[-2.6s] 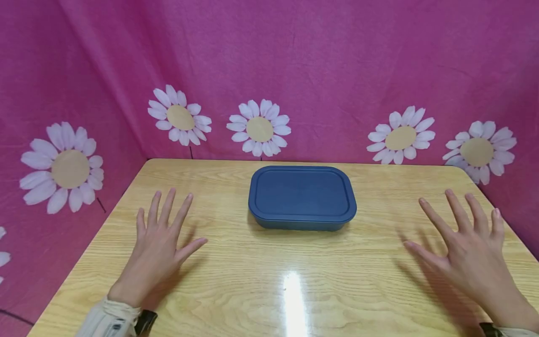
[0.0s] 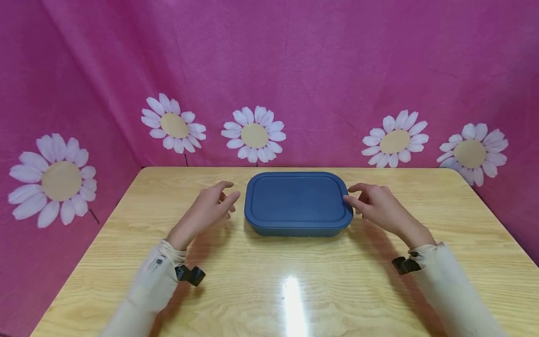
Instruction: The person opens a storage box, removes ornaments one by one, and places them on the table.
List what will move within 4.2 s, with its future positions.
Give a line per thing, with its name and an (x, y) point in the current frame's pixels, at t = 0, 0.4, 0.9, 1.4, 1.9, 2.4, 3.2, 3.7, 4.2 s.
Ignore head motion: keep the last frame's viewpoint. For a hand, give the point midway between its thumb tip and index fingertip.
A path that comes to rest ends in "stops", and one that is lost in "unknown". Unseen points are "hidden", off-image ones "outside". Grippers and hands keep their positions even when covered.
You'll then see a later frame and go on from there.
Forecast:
blue plastic box lid: (298, 198) (298, 199) (299, 197) (299, 196) (300, 194) (299, 191) (304, 220) (304, 251) (307, 281)
left hand: (242, 188) (254, 197) (255, 197) (255, 195) (256, 192) (254, 190) (254, 213) (252, 242) (253, 270)
right hand: (346, 193) (343, 197) (342, 194) (342, 194) (344, 190) (345, 189) (354, 215) (359, 246) (363, 277)

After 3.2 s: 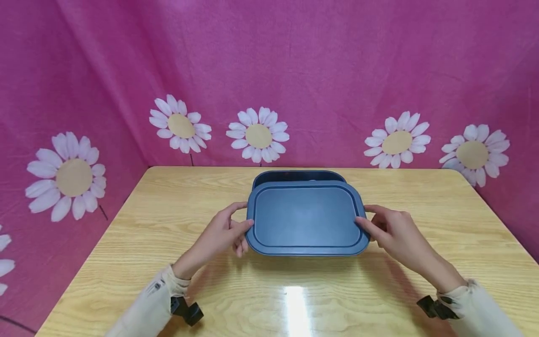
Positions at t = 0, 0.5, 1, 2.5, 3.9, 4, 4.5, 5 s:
blue plastic box lid: (307, 218) (307, 248) (309, 278) (306, 271) stops
red and white striped ornament: hidden hidden (324, 215) (324, 215) (319, 213) (320, 214) (319, 211) (327, 200)
left hand: (258, 211) (256, 238) (257, 266) (253, 224) (265, 200) stops
right hand: (356, 213) (361, 243) (365, 275) (356, 226) (317, 207) (318, 208) (318, 205) (325, 196)

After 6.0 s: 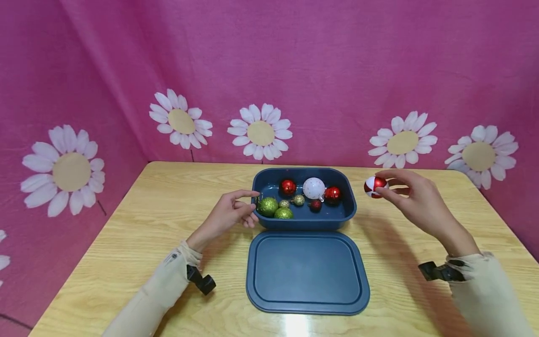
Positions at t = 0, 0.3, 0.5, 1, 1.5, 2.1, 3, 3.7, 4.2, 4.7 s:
red and white striped ornament: (376, 186) (377, 192) (378, 199) (380, 208) (384, 212) (405, 215) stops
right hand: (373, 183) (374, 190) (374, 197) (374, 205) (378, 207) (376, 200) (333, 186) (328, 200) stops

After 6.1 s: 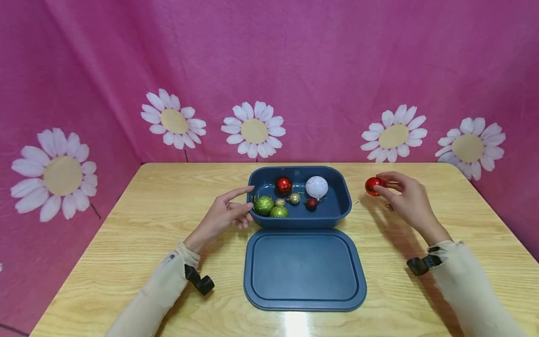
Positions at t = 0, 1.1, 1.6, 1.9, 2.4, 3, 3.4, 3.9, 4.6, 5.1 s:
shiny red ball ornament: (375, 186) (372, 197) stops
right hand: (374, 182) (375, 190) (377, 187) (375, 185) (363, 186) (326, 180) (313, 186) (314, 190) stops

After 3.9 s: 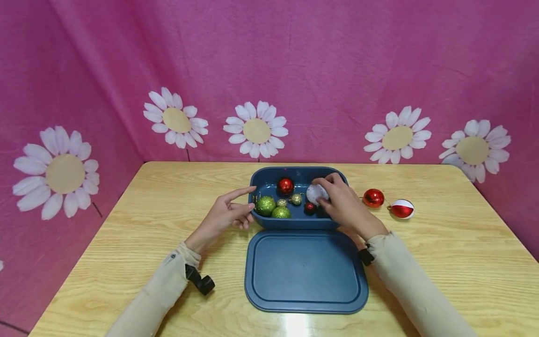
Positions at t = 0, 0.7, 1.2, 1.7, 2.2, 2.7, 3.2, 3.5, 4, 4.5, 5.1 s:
white glitter ball ornament: (317, 194) (316, 195) (315, 194) (317, 192) (334, 187) (362, 186) (377, 190) (374, 201) (367, 209) stops
right hand: (316, 191) (314, 192) (314, 191) (318, 189) (334, 185) (361, 183) (375, 187) (373, 198) (365, 206) (366, 201) (358, 197)

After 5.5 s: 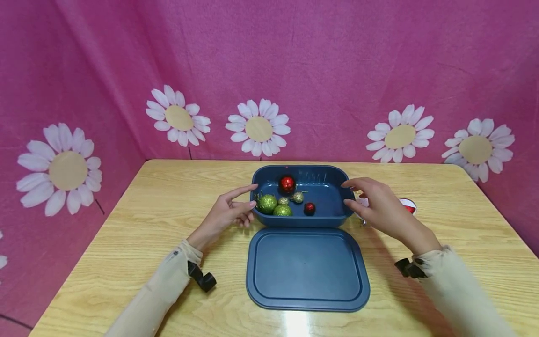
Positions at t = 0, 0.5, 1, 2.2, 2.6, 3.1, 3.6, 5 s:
small dark red ornament: (310, 209) (310, 209) (310, 209) (312, 209) (314, 206) (316, 201) (324, 198) (391, 203)
right hand: (343, 193) (317, 195) (308, 205) (311, 205) (312, 203) (313, 199) (320, 198) (385, 201)

